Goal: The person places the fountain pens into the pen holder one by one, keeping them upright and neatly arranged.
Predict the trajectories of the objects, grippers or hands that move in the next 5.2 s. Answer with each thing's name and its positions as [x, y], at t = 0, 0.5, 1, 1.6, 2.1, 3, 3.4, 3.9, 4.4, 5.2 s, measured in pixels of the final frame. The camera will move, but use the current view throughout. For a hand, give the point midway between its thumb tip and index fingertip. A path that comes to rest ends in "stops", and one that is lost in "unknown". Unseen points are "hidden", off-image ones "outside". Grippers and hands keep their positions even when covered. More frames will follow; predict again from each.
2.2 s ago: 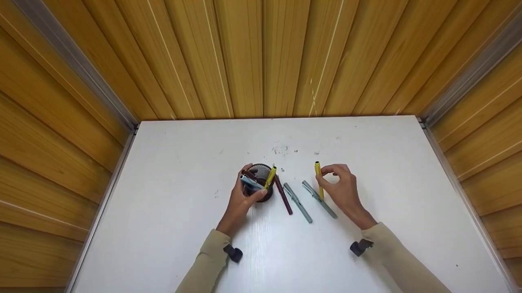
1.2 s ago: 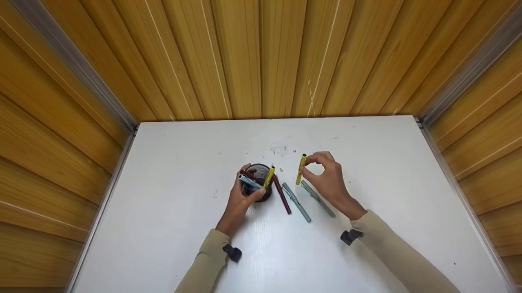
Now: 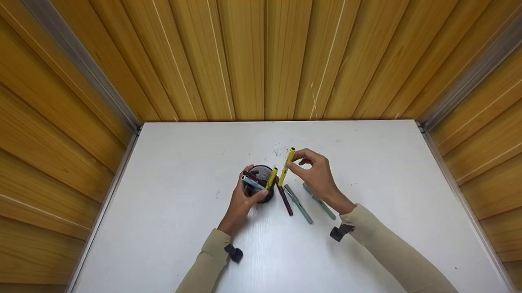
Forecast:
yellow fountain pen: [286, 167] [279, 163] [271, 177] [264, 175] stops
right hand: [291, 164] [286, 161] [279, 171] [290, 177] [305, 185] [314, 191] [315, 194] stops

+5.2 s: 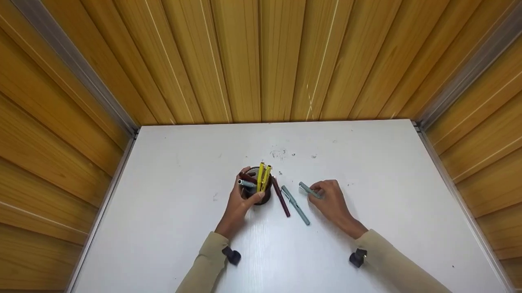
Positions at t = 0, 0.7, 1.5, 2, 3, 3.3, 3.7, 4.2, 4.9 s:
gray-green fountain pen: [313, 193] [311, 185] [310, 179] [304, 172] [282, 165] [279, 169] [276, 174] [272, 179] [264, 187]
right hand: [314, 196] [313, 187] [314, 178] [309, 171] [288, 164] [285, 168] [283, 175] [279, 177] [286, 184]

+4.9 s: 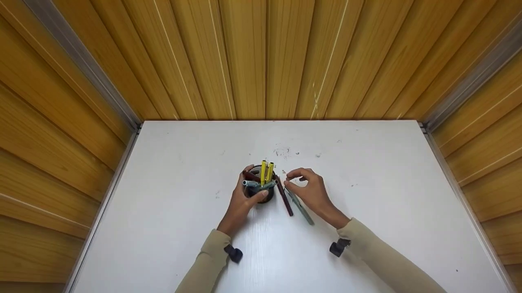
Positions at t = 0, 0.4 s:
right hand: [289, 183] [298, 189]

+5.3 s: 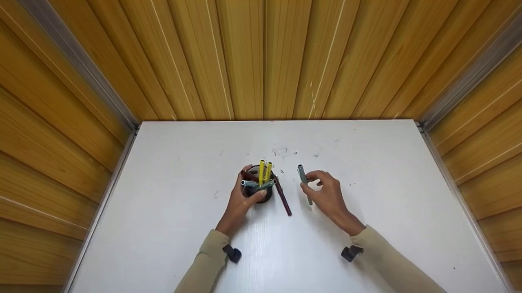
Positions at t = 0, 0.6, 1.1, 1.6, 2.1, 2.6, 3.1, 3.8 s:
gray-green fountain pen: [305, 184] [304, 178] [296, 172] [292, 164] [281, 164] [277, 168] [271, 177] [271, 177]
right hand: [307, 184] [306, 179] [300, 173] [296, 166] [285, 165] [279, 172] [283, 172] [288, 181]

